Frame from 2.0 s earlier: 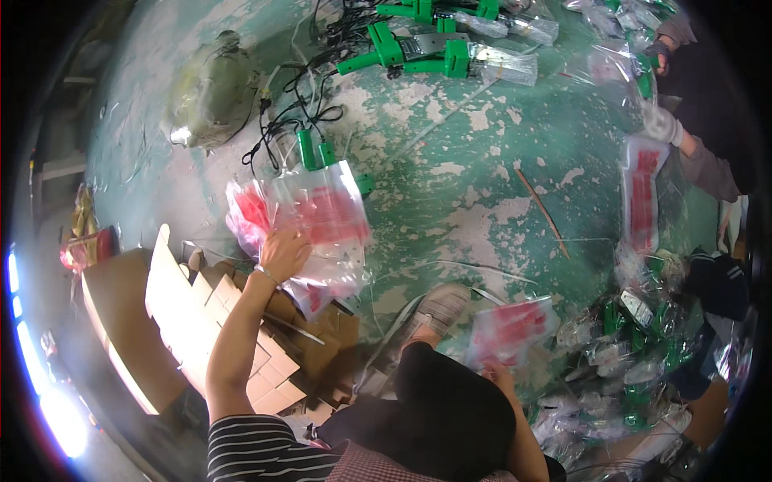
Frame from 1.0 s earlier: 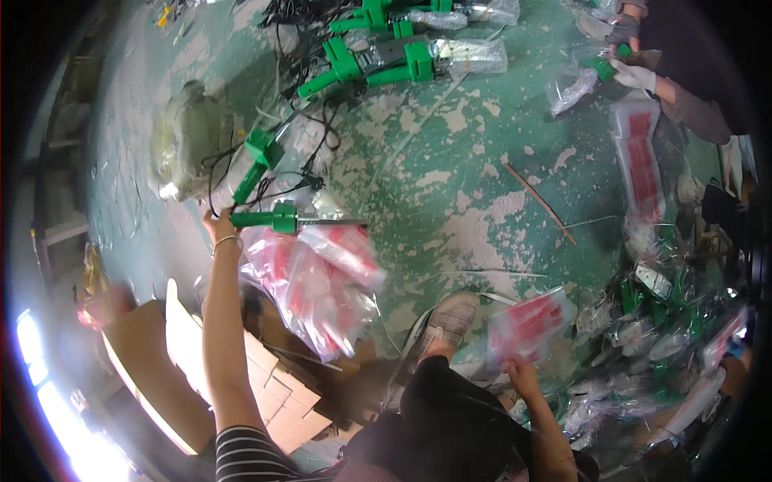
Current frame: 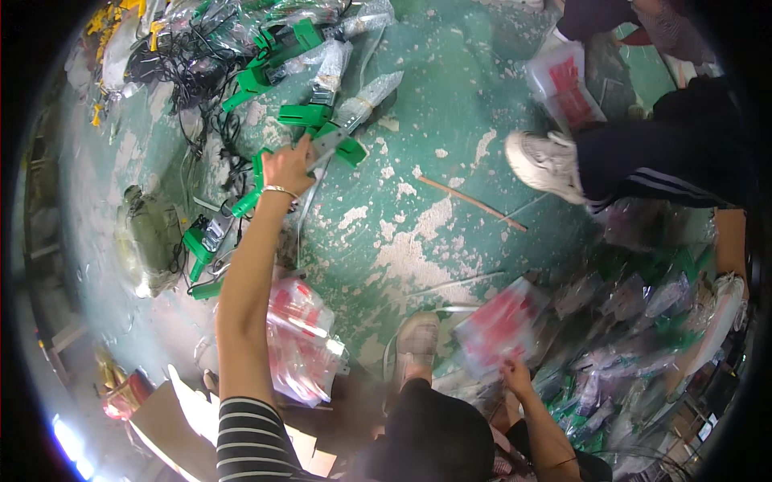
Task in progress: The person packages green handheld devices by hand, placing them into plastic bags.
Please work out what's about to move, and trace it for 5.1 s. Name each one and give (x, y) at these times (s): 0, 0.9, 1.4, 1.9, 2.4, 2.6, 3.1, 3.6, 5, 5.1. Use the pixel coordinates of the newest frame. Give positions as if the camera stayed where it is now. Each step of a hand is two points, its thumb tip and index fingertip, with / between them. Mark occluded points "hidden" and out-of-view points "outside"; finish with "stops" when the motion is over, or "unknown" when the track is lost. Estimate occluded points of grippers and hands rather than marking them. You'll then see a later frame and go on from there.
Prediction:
green handheld device with metal blade: (296, 157) (386, 352) stops
green device with bubble-wrapped blade: (347, 136) (462, 278) stops
green device with bubble-wrapped blade: (314, 108) (335, 153) (414, 374) (435, 409) (459, 447) (470, 462) (395, 282) (571, 419) outside outside
clear plastic bag: hidden (505, 311) (508, 332) (601, 467) (589, 449) (620, 413) (635, 405) (649, 373) (691, 447) (698, 417)
left hand: (308, 177)/(307, 133) (340, 189)/(325, 191) (391, 386)/(388, 363) (589, 466)/(579, 446) (609, 445)/(598, 425) (594, 425)/(595, 407) (398, 309)/(369, 279) (483, 446)/(513, 418) outside/(603, 432) (606, 461)/(618, 417)
right hand: (502, 366)/(504, 359) (490, 330)/(516, 329) (528, 349)/(524, 352) outside/(605, 478) (582, 465)/(583, 446) (652, 410)/(661, 397) (676, 412)/(673, 415) (693, 374)/(688, 371) (610, 467)/(622, 473) (639, 446)/(652, 445)

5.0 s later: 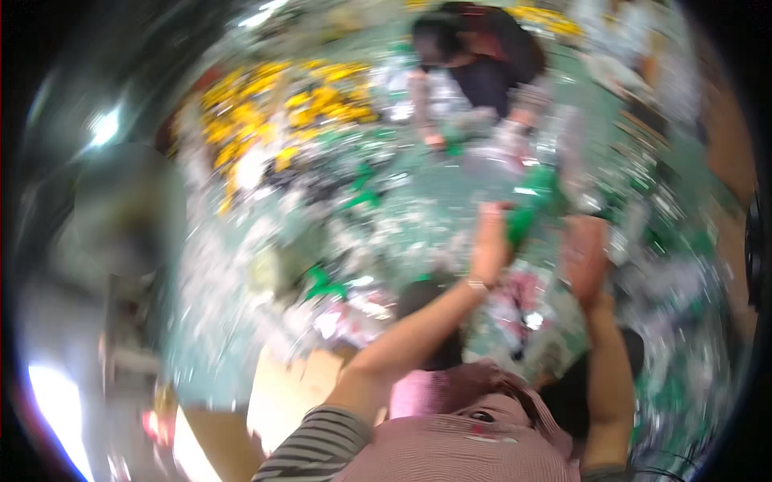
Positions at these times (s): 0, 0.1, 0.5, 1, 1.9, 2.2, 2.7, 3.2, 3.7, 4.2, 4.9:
green device with bubble-wrapped blade: (486, 273) (486, 273) (486, 273) (486, 273) (486, 273) (486, 273) (483, 279) (523, 243) (583, 247) (563, 289) (552, 277)
green device with bubble-wrapped blade: (537, 189) (554, 187) (523, 173) (549, 188) hidden hidden hidden hidden hidden hidden hidden
clear plastic bag: (552, 157) (571, 163) (532, 154) (567, 163) hidden hidden hidden hidden hidden hidden hidden
left hand: (510, 214)/(518, 210) (513, 203)/(534, 211) (465, 207)/(479, 197) (483, 209)/(496, 217) (482, 152)/(509, 156) (417, 169)/(443, 168) (523, 207)/(541, 223) (532, 195)/(519, 192) (582, 273)/(580, 260) (575, 345)/(567, 351) (575, 333)/(557, 347)
right hand: (572, 246)/(573, 231) (594, 231)/(598, 219) (544, 242)/(537, 237) (534, 237)/(522, 230) (671, 347)/(680, 327) (520, 289)/(516, 275) (494, 301)/(498, 284) (548, 246)/(552, 225) (647, 220)/(647, 200) (600, 286)/(593, 289) (508, 320)/(513, 319)

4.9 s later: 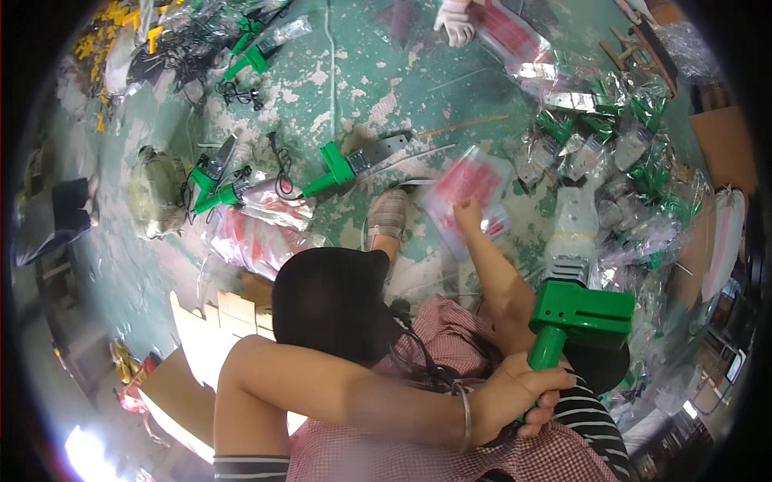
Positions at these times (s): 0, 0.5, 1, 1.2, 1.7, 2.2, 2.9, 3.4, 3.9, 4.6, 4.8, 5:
green device with bubble-wrapped blade: (579, 304) (590, 321) (655, 297) (645, 257) (582, 93) (574, 69) (576, 115) (594, 120) (563, 110) (555, 226) (569, 218) (593, 221)
clear plastic bag: (466, 188) (466, 183) (494, 175) (489, 176) (530, 164) (634, 137) (603, 197) (618, 203) (585, 193) (654, 245) (671, 251) (669, 173)
left hand: (576, 375)/(549, 391) (590, 356)/(574, 357) (624, 337)/(606, 348) (639, 311)/(619, 327) (651, 150)/(631, 166) (595, 137)/(580, 134) (572, 185)/(551, 138) (600, 201)/(558, 128) (552, 192)/(534, 148) (520, 281)/(512, 240) (538, 255)/(529, 229) (556, 263)/(549, 244)
right hand: (449, 205)/(455, 202) (462, 199)/(464, 190) (445, 191)/(454, 183) (476, 178)/(480, 179) (577, 185)/(578, 169) (640, 195)/(634, 163) (617, 207)/(608, 193) (640, 220)/(634, 207) (603, 216)/(600, 202) (686, 223)/(686, 213) (633, 220)/(639, 211) (665, 216)/(674, 208)

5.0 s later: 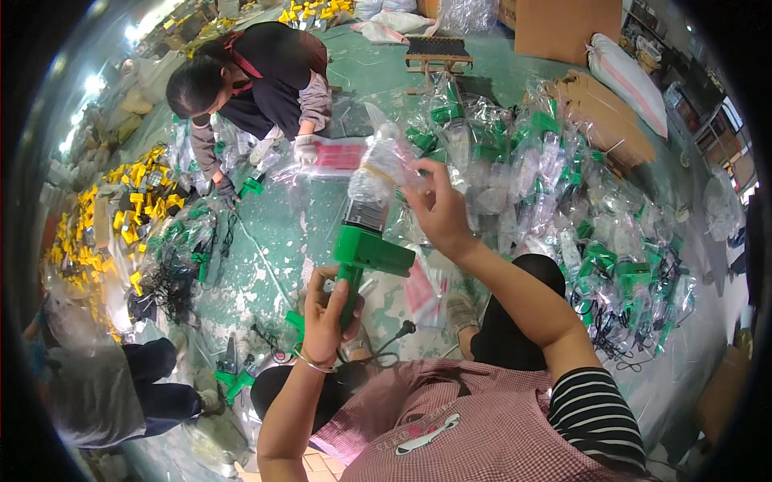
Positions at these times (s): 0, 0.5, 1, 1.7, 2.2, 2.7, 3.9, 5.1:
green handheld device with metal blade: (297, 323) (297, 323) (297, 323) (297, 323) (297, 323) (297, 323) (297, 323) (281, 343)
green device with bubble-wrapped blade: (367, 241) (382, 258) (361, 211) (329, 188) (377, 177) hidden hidden hidden
clear plastic bag: (388, 163) (422, 174) (377, 161) (337, 152) (398, 149) hidden hidden hidden
bubble wrap sleeve with rubber band: hidden hidden hidden hidden hidden hidden (278, 343) (397, 246)
left hand: (343, 280)/(345, 275) (364, 302)/(355, 280) (332, 243)/(350, 242) (276, 242)/(305, 216) (325, 233)/(327, 221) (312, 360)/(299, 347) (284, 343)/(277, 340) (297, 377)/(302, 379)
right hand: (419, 179)/(422, 167) (454, 147)/(451, 136) (418, 189)/(408, 170) (392, 241)/(396, 239) (341, 230)/(333, 225) (633, 226)/(629, 207) (407, 258)/(391, 251) (418, 254)/(418, 247)

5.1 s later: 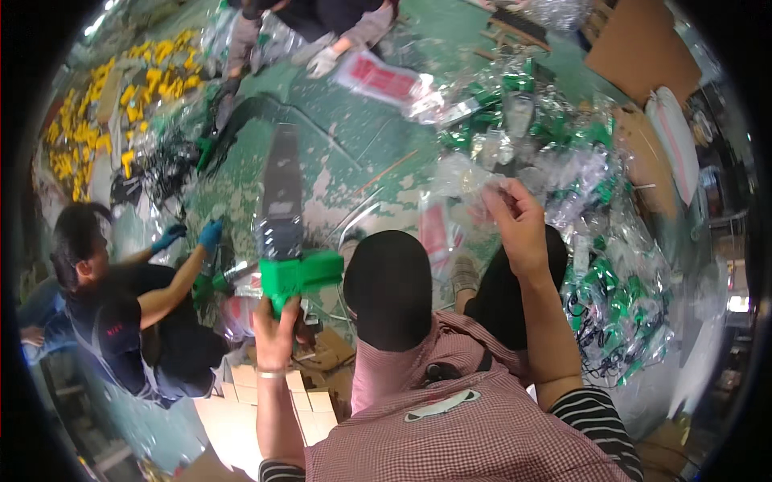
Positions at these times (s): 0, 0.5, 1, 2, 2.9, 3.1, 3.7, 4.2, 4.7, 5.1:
green handheld device with metal blade: (286, 253) (418, 305) (405, 327) (405, 327) (405, 327) (405, 327) (405, 327) (338, 372) (311, 421) (320, 378)
bubble wrap sleeve with rubber band: (466, 181) (572, 208) (518, 205) (479, 187) (405, 202) (418, 211) (399, 248) (265, 290) (211, 382) (249, 304)
left hand: (299, 297)/(301, 300) (414, 344)/(403, 335) (495, 222)/(495, 208) (452, 208)/(462, 190) (384, 225)/(377, 216) (389, 233)/(377, 227) (359, 302)/(363, 297) (352, 394)/(323, 372) (354, 406)/(318, 393) (346, 395)/(307, 387)
right hand: (485, 196)/(485, 190) (568, 231)/(574, 233) (532, 219)/(549, 212) (488, 224)/(491, 219) (428, 254)/(433, 242) (439, 255)/(441, 239) (437, 283)/(434, 277) (448, 225)/(453, 221) (441, 242)/(447, 240) (441, 225)/(444, 227)

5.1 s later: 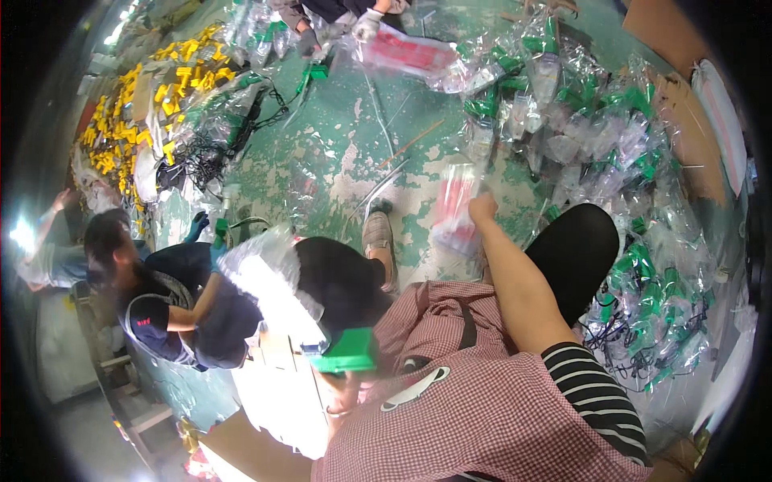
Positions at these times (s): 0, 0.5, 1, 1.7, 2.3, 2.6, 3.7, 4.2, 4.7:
green handheld device with metal blade: (329, 345) (351, 315) (372, 222) (366, 218) (387, 270) (395, 256) (378, 232) (684, 247) hidden
clear plastic bag: (457, 207) (461, 199) (453, 228) (441, 246) (436, 184) (417, 176) (393, 220) (703, 249) hidden
bubble wrap sleeve with rubber band: (268, 275) (336, 233) (360, 135) (356, 163) (407, 204) (404, 191) (395, 153) (712, 226) hidden
left hand: (352, 363)/(317, 352) (355, 356)/(353, 353) (399, 302)/(390, 289) (396, 271)/(375, 263) (372, 327)/(358, 307) (352, 313)/(368, 306) (301, 309)/(336, 289) (509, 356)/(540, 323) outside
right hand: (466, 197)/(470, 199) (456, 167)/(461, 167) (468, 197)/(466, 196) (477, 220)/(469, 216) (415, 233)/(404, 216) (460, 243)/(455, 227) (419, 337)/(421, 330) (679, 287)/(677, 275) (668, 321)/(672, 318)

